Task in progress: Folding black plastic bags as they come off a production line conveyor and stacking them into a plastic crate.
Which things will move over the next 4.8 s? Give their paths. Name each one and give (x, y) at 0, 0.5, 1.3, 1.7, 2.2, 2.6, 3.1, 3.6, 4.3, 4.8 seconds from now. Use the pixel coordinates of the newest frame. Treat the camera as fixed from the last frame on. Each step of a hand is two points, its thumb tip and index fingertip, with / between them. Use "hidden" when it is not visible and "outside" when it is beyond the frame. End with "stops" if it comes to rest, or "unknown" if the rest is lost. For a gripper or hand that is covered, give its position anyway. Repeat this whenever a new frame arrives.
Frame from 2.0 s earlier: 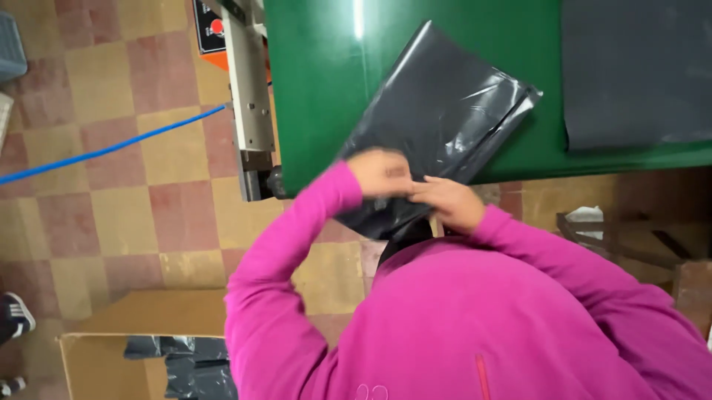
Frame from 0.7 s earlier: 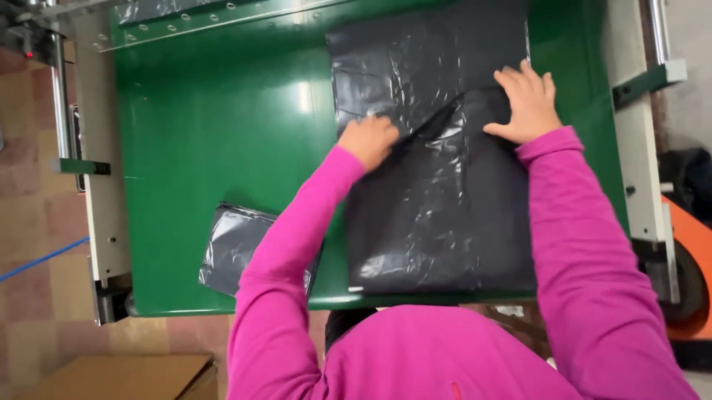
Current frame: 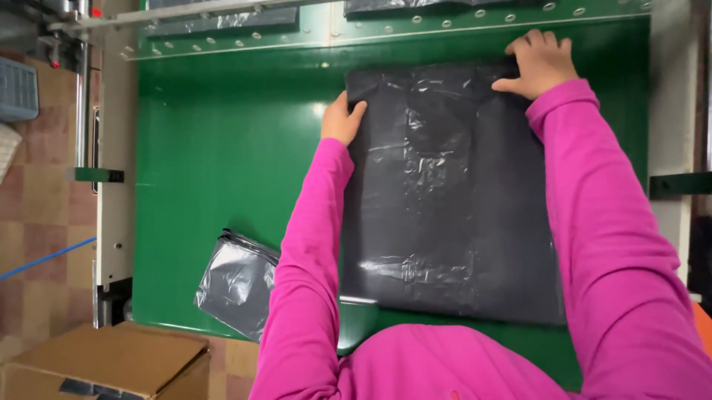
black plastic bag: (451, 189) (457, 242) (476, 290) (531, 294) (531, 322) (344, 355) (266, 308) outside outside outside
left hand: (366, 103)/(356, 91) (348, 160)/(392, 164) (401, 324)/(398, 321) (496, 245)/(476, 280) (506, 289)/(494, 275) (280, 372)/(267, 355) (241, 286)/(215, 271) outside outside outside
right hand: (495, 84)/(511, 51) (517, 186)/(521, 188) (429, 358)/(430, 329) (519, 353)/(513, 346) (557, 369)/(550, 347) (407, 353)/(422, 324) (311, 324)/(330, 303) outside/(304, 388) outside outside

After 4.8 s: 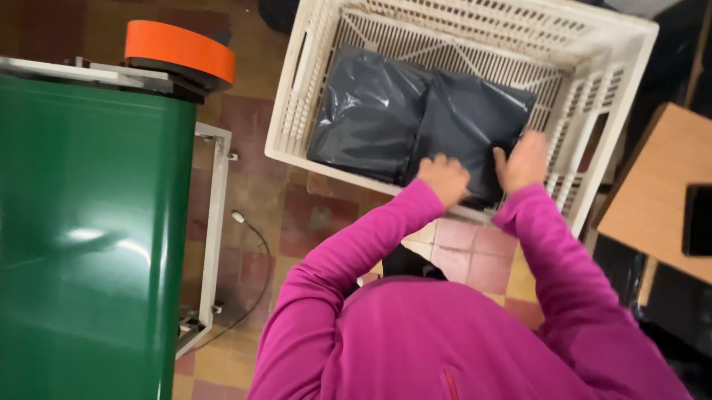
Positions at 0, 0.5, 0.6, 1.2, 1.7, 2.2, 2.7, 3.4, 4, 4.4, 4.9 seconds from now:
black plastic bag: (473, 128) (475, 171) (454, 174) (350, 177) hidden hidden hidden hidden hidden hidden hidden
black plastic bag: hidden hidden hidden hidden outside (26, 93) outside outside stops
left hand: (464, 181)/(457, 171) (473, 228)/(453, 224) (467, 231)/(460, 220) (137, 318)/(152, 308) (69, 358)/(90, 340) (65, 388)/(76, 360) outside outside outside outside outside
right hand: (498, 150)/(522, 133) (450, 138)/(447, 116) (444, 135)/(440, 114) (192, 217)/(186, 220) (121, 180)/(134, 171) (123, 182)/(123, 176) outside outside outside outside outside

